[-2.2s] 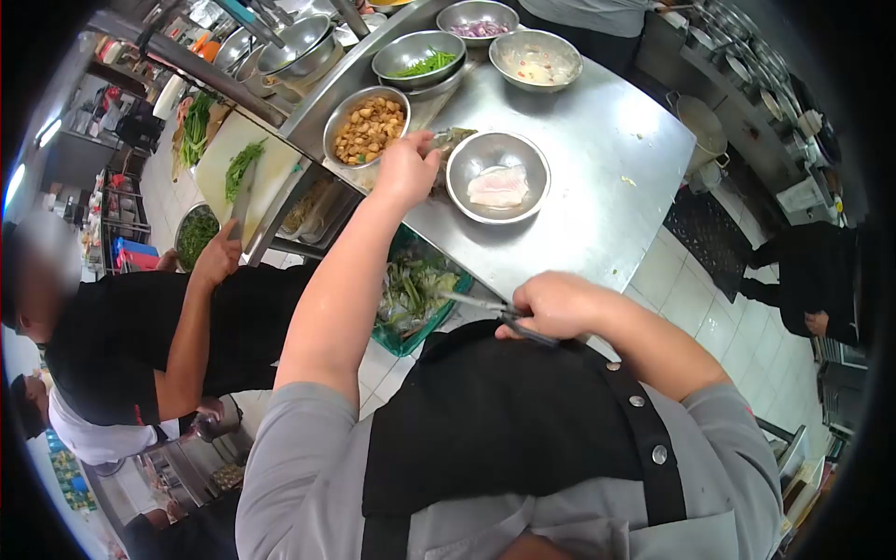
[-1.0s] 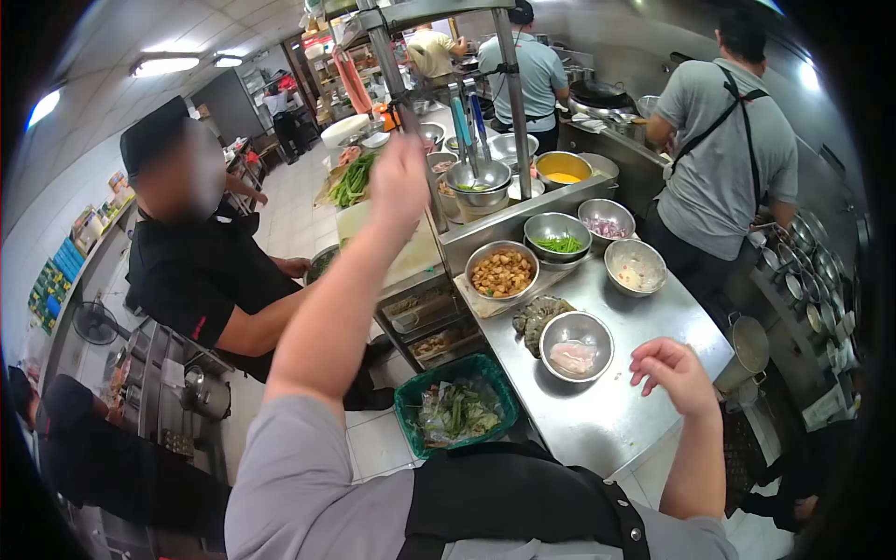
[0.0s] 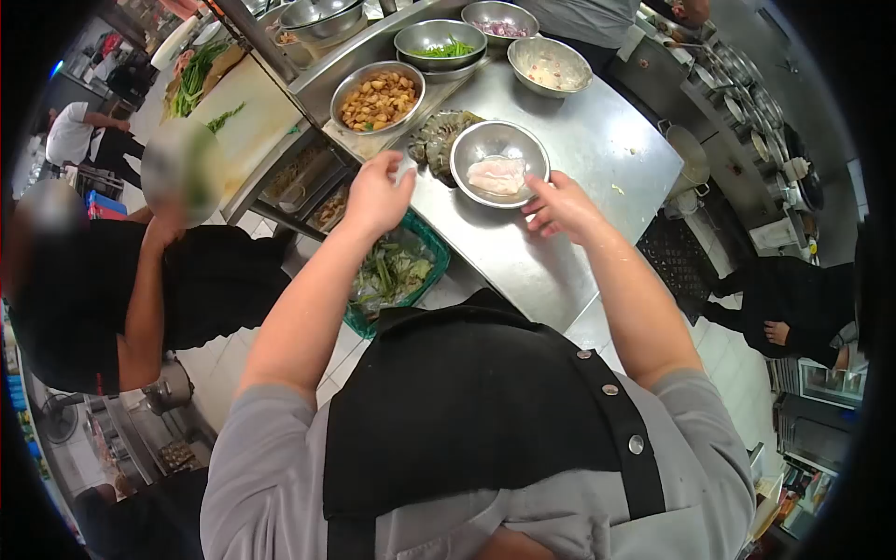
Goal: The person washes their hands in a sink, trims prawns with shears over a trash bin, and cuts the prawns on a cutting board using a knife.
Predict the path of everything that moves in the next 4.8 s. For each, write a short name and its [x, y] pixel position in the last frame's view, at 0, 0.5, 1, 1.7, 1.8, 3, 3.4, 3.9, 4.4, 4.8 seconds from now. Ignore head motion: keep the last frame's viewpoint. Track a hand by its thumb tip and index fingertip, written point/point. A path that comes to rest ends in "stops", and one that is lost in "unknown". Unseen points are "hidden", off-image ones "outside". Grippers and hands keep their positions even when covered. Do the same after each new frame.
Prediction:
steel bowl with fish fillet: [498, 164] [542, 219] [559, 223] [401, 318] [367, 341] [177, 394] [154, 323] [120, 251] [159, 180] [158, 139]
bunch of raw prawns: [438, 140] [462, 143] [460, 157] [306, 395] [287, 416] [188, 479] [137, 418] [102, 363] [80, 244] [83, 196]
left hand: [410, 172]/[397, 160] [460, 156]/[423, 111] [460, 167]/[430, 134] [307, 413]/[277, 399] [287, 433]/[259, 422] [185, 484]/[175, 484] [135, 422]/[126, 419] [98, 361]/[96, 365] [77, 243]/[75, 242] [81, 194]/[80, 192]
right hand: [530, 182]/[537, 184] [578, 236]/[573, 235] [595, 233]/[587, 234] [435, 297]/[429, 296] [391, 319]/[387, 318] [176, 382]/[182, 382] [159, 318]/[163, 320] [124, 246]/[127, 246] [160, 180]/[162, 184] [159, 138]/[161, 141]

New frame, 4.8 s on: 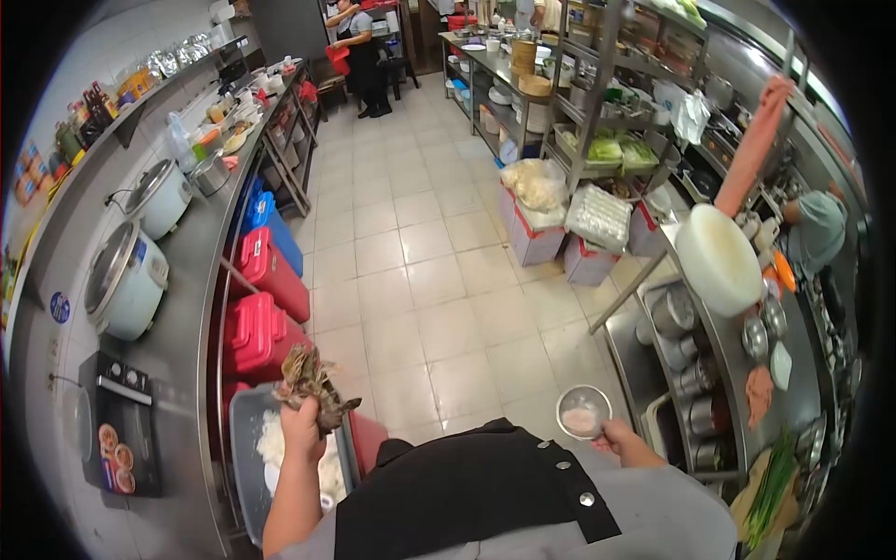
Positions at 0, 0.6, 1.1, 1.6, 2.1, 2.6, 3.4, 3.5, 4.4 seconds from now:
steel bowl with fish fillet: [582, 412] [536, 250] [491, 162] [431, 92] [432, 60] [467, 43] stops
bunch of raw prawns: [312, 388] [338, 157] [331, 116] [342, 93] [368, 58] [380, 51] [415, 32] [418, 32] [430, 31]
left hand: [317, 396]/[306, 372] [340, 154]/[338, 145] [333, 107]/[331, 108] [344, 86]/[342, 88] [370, 54]/[370, 55] [381, 48]/[381, 48] [415, 30]/[416, 30] [418, 28]/[418, 32] [429, 29]/[433, 29]
right hand: [600, 427]/[594, 430] [547, 247]/[545, 254] [499, 154]/[499, 161] [436, 84]/[437, 89] [436, 55]/[435, 59] [461, 40]/[461, 43] [461, 33]/[463, 37] [461, 31]/[462, 35] [489, 38]/[494, 39]

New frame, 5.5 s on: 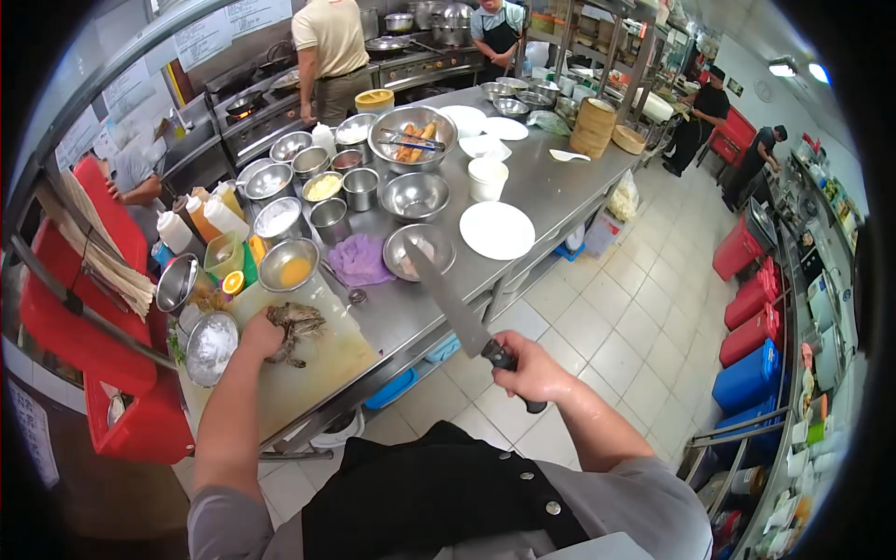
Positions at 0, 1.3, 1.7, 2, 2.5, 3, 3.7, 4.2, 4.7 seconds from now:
large black-handled knife: [469, 325] [359, 447] [359, 434] [358, 430] [354, 427] [355, 425] [346, 423] [351, 422] [344, 405]
left hand: [280, 327]/[271, 306] [258, 420]/[248, 404] [264, 411]/[256, 399] [265, 410]/[259, 398] [263, 410]/[258, 395] [260, 408]/[260, 393] [260, 403]/[257, 386] [265, 412]/[262, 407] [263, 396]/[262, 391]
right hand: [496, 376]/[490, 352] [394, 470]/[389, 452] [395, 447]/[382, 428] [393, 441]/[378, 422] [390, 441]/[378, 421] [395, 438]/[380, 418] [378, 437]/[365, 417] [388, 435]/[375, 415] [378, 418]/[366, 399]

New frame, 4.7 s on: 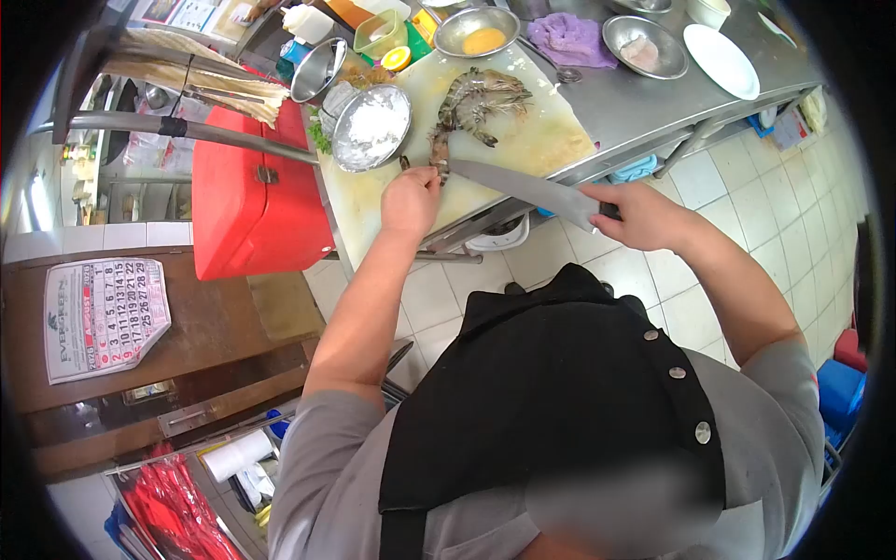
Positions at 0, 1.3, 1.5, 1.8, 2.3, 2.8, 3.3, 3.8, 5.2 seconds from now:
large black-handled knife: [554, 197] [546, 215] [548, 212] [544, 221] [540, 227] [554, 224] [551, 229] [544, 241] [568, 241]
left hand: [436, 179]/[434, 173] [437, 178]/[433, 173] [440, 178]/[436, 174] [439, 181]/[436, 177] [440, 180]/[436, 176] [457, 173]/[451, 172] stops
right hand: [598, 223]/[582, 195] [578, 244]/[569, 212] [586, 241]/[574, 203] [576, 248]/[568, 213] [570, 257]/[563, 220] [584, 256]/[577, 219] [585, 261]/[577, 225] [571, 273]/[564, 235] [611, 286]/[605, 255]

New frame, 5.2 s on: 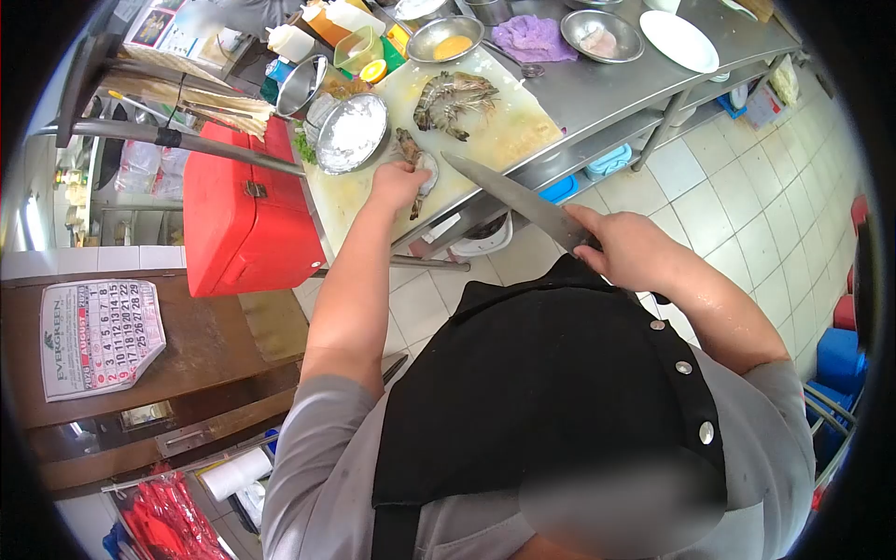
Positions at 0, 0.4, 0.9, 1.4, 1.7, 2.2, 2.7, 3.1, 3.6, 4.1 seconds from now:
raw tiger prawn: [421, 168] [420, 171] [386, 161] [367, 110] [364, 133] stops
raw tiger prawn: hidden hidden hidden hidden hidden [415, 125] [426, 163] [425, 159] [432, 156] [423, 160]
left hand: [429, 174]/[419, 178] [428, 177]/[417, 182] [384, 165]/[384, 167] [367, 112]/[352, 98] [440, 92]/[427, 87] [401, 155]/[391, 145] [422, 192]/[409, 175] [423, 188]/[411, 173] [419, 188]/[415, 170] [410, 189]/[408, 182]
right hand: [586, 250]/[577, 222] [588, 248]/[573, 212] [587, 241]/[573, 206] [583, 248]/[579, 214] [581, 248]/[574, 215] [590, 245]/[586, 218] [583, 247]/[562, 222] [578, 243]/[559, 215] [577, 227]/[555, 208] [562, 224]/[537, 198]

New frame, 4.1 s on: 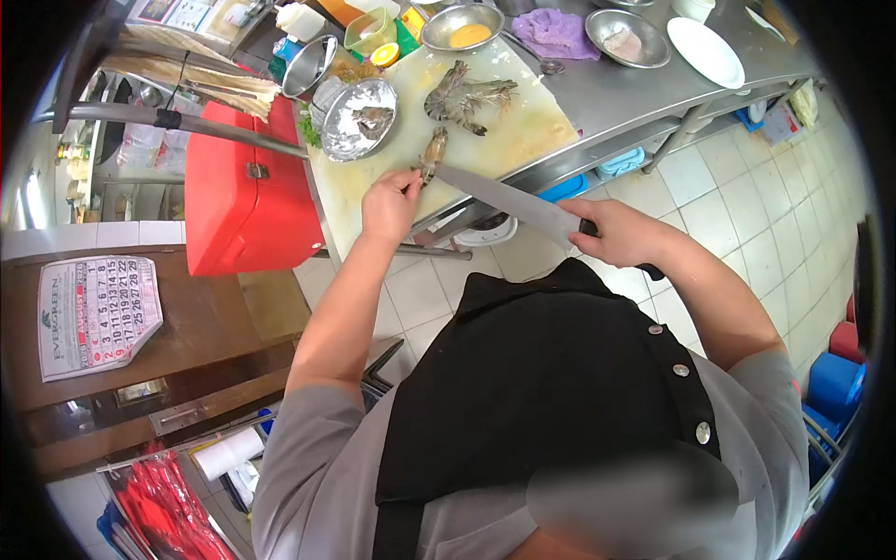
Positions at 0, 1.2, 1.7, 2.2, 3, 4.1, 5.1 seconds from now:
large black-handled knife: [540, 216] [514, 229] [512, 228] [523, 225] [521, 229] [515, 235] [529, 221]
right hand: [572, 234]/[549, 203] [552, 257]/[534, 220] [553, 262]/[539, 228] [566, 257]/[549, 221] [557, 260]/[536, 227] [559, 264]/[537, 227] [571, 253]/[560, 210]

